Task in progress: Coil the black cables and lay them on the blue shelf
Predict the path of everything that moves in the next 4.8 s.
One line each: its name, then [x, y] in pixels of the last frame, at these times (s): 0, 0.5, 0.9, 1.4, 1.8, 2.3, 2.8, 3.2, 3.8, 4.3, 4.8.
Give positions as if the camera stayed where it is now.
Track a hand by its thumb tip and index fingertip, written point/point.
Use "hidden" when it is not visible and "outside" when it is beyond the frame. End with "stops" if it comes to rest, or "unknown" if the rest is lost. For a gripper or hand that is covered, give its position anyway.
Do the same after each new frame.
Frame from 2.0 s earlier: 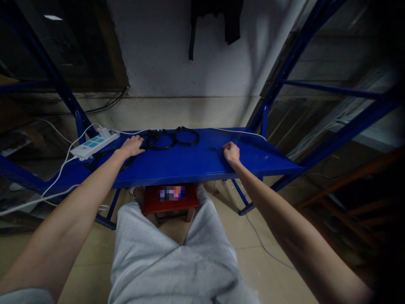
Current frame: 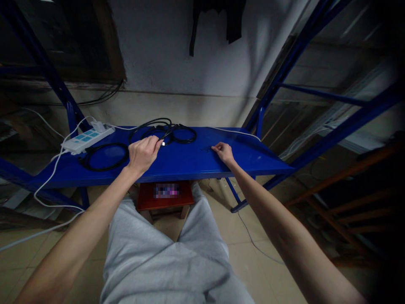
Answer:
coiled black cable: [151, 133] [157, 151] [162, 152] [161, 151] [161, 152] [160, 152] [159, 153] stops
small black twist tie: hidden hidden hidden hidden hidden [186, 138] [171, 150] [168, 155] [164, 155] stops
left hand: [162, 142]/[157, 146] [169, 161]/[165, 163] [162, 166]/[163, 161] [163, 160]/[163, 160] [165, 162]/[163, 163] [166, 163]/[163, 164] [166, 163]/[163, 163] [164, 159]/[160, 161] [158, 154]/[156, 158] [157, 160]/[156, 162] [148, 161]/[148, 162]
right hand: [212, 147]/[215, 149] [212, 146]/[215, 149] [220, 145]/[218, 148] [215, 147]/[216, 151] [219, 139]/[221, 146] [185, 136]/[188, 139] [174, 151]/[171, 153] [174, 153]/[170, 156] [169, 157]/[168, 154] [169, 157]/[165, 155] [168, 159]/[166, 161]

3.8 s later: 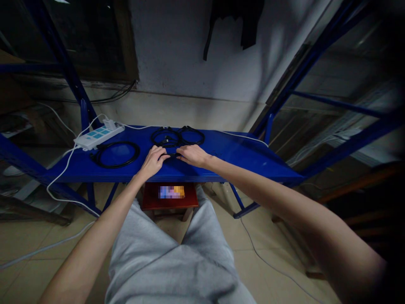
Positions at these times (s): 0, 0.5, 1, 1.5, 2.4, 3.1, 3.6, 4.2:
left hand: [169, 155]/[167, 159] [167, 160]/[166, 162] [158, 161]/[158, 162] [173, 157]/[176, 155] [178, 159]/[176, 162] stops

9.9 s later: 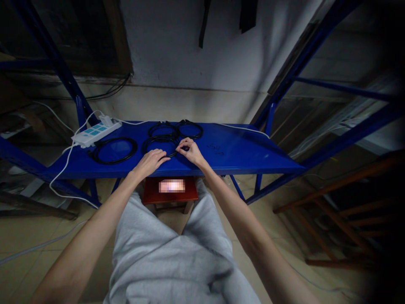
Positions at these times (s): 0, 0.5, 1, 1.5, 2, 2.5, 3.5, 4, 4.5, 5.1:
left hand: [170, 159]/[166, 160] [173, 160]/[169, 157] [176, 155]/[176, 150] [174, 151]/[175, 153] [174, 150]/[175, 152] [174, 150]/[175, 152] [176, 156]/[176, 156] [176, 153]/[174, 155] stops

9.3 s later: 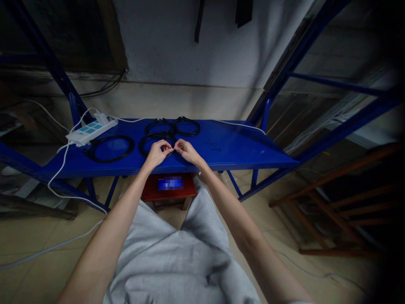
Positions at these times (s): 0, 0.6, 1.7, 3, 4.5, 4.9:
coiled black cable: [157, 145] [157, 146] [157, 146] [157, 146] [168, 147] [174, 148]
left hand: [174, 149]/[171, 150] [172, 149]/[170, 150] [173, 148]/[174, 150] [173, 149]/[174, 149] [169, 161]/[166, 161] [178, 164]/[174, 163]
right hand: [174, 147]/[175, 148] [175, 149]/[176, 149] [174, 146]/[174, 146] [174, 148]/[175, 150] [185, 146]/[181, 132] [189, 150]/[182, 133]

